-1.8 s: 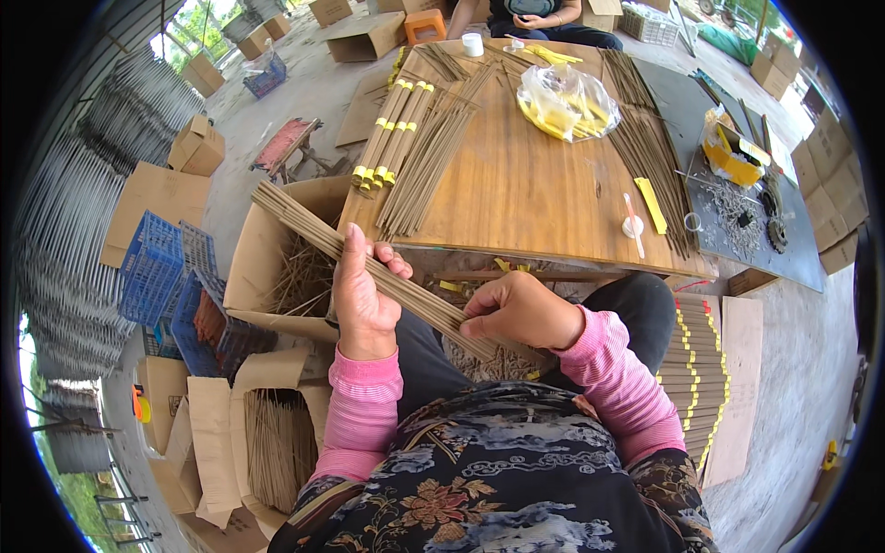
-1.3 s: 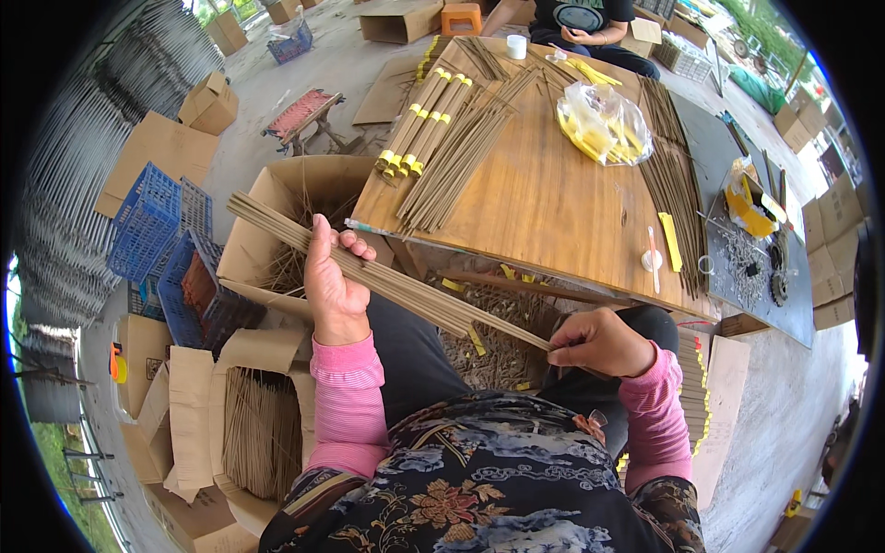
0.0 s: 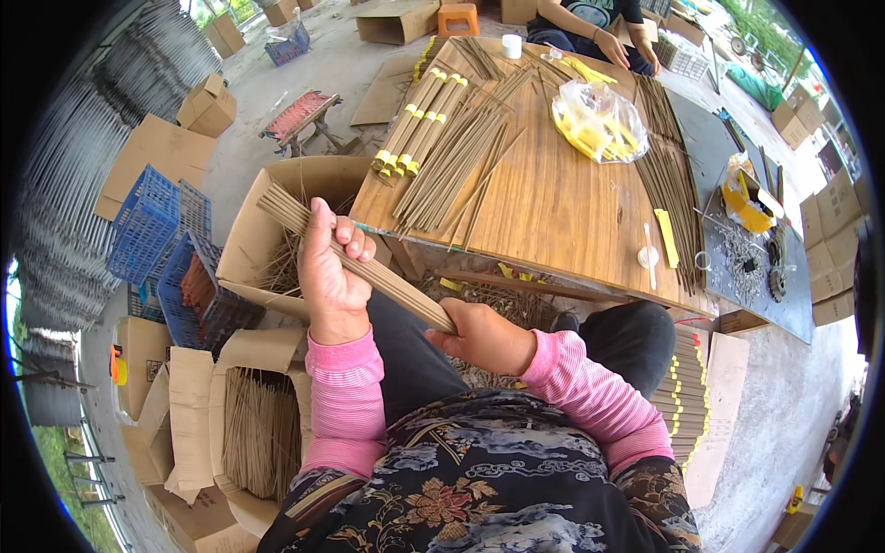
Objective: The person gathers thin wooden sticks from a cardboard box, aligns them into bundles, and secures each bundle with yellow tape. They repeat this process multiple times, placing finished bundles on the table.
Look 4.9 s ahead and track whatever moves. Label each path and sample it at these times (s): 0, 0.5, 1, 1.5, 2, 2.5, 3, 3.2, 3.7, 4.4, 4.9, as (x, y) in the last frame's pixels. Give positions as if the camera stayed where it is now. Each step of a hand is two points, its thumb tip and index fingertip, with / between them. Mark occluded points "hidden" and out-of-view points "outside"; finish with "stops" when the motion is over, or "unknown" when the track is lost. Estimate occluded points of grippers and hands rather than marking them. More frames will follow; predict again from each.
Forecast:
bundle of thin wooden sticks: (371, 271) (358, 266) (352, 270) (352, 265) (356, 264) (353, 266) (323, 262) (338, 256) (352, 248) (394, 265) (445, 242)
few thin wooden sticks: (481, 187) (481, 187) (481, 187) (481, 187) (481, 187) (481, 187) (481, 187) (481, 187) (469, 169) hidden hidden
single thin wooden stick: hidden hidden hidden hidden hidden (436, 310) (537, 262) (534, 205) (489, 163) hidden hidden
left hand: (315, 205)/(333, 227) (363, 241)/(389, 273) (367, 249)/(388, 271) unknown
right hand: (429, 336)/(444, 324) (428, 342)/(444, 319) (443, 331)/(459, 312) (447, 330)/(462, 314) (446, 337)/(457, 317) (473, 343)/(476, 330) (554, 307)/(559, 307) (531, 237)/(537, 244) (478, 199)/(492, 186) (423, 329)/(442, 333) (468, 327)/(477, 328)

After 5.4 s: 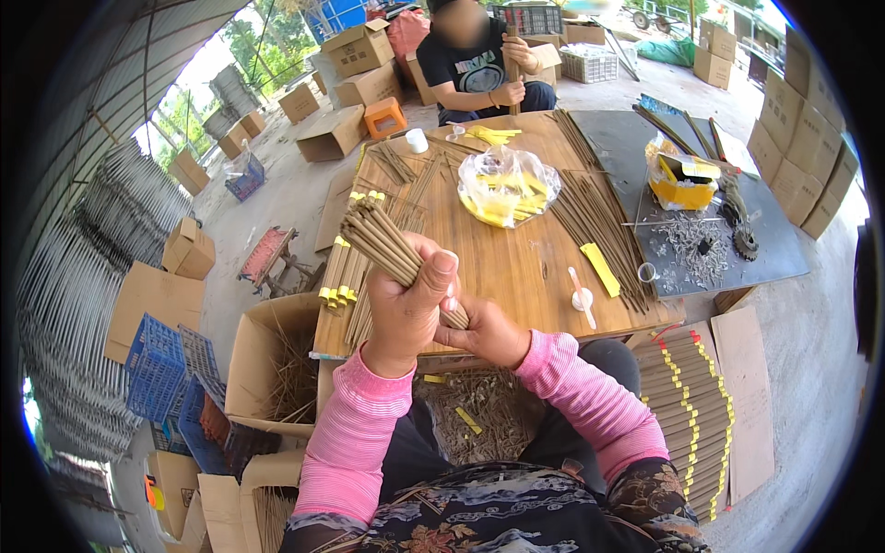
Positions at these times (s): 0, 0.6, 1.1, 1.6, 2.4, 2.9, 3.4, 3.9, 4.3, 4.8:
bundle of thin wooden sticks: (418, 274) (446, 253) (440, 253) (445, 254) (433, 271) (444, 260) (438, 263) (430, 254) (441, 256) (429, 265)
left hand: (440, 255)/(434, 272) (404, 192)/(443, 203) (409, 193)/(430, 199) (415, 188)/(431, 199) (405, 181)/(413, 204) (443, 186)/(438, 199) (464, 223)/(458, 227) (459, 216)/(458, 209) (470, 223)/(464, 217) (461, 223)/(454, 214)
right hand: (434, 335)/(441, 322) (451, 299)/(460, 300) (449, 300)/(459, 298) (451, 293)/(458, 290) (440, 327)/(441, 325) (453, 298)/(460, 292) (449, 302)/(462, 291) (447, 306)/(456, 306) (453, 304)/(461, 301) (452, 304)/(460, 298)

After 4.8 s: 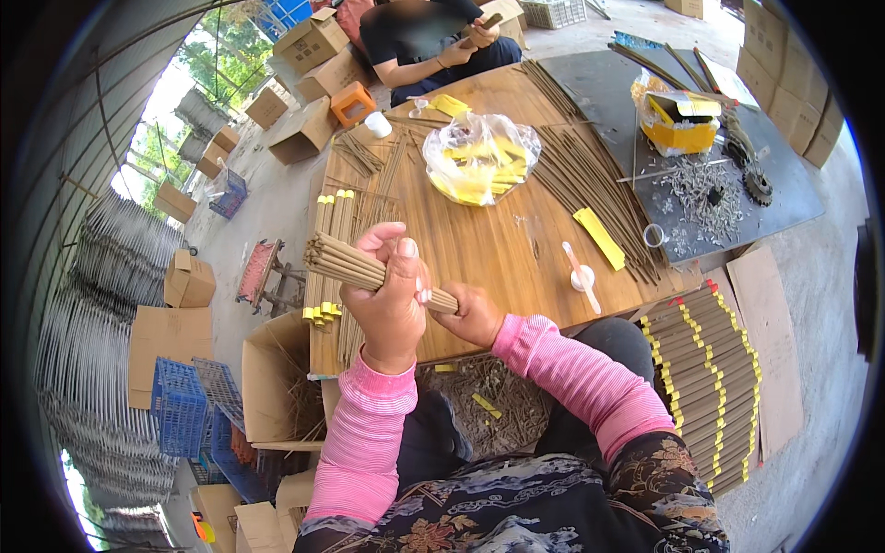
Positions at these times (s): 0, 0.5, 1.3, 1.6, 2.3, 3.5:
bundle of thin wooden sticks: (390, 281) (395, 277) (382, 274) (390, 272) (400, 263) (401, 254)
left hand: (404, 237)/(396, 225) (430, 244)/(422, 239) (316, 198)/(318, 192) (339, 190)/(324, 181) (426, 239)/(415, 226) (440, 244)/(433, 232)

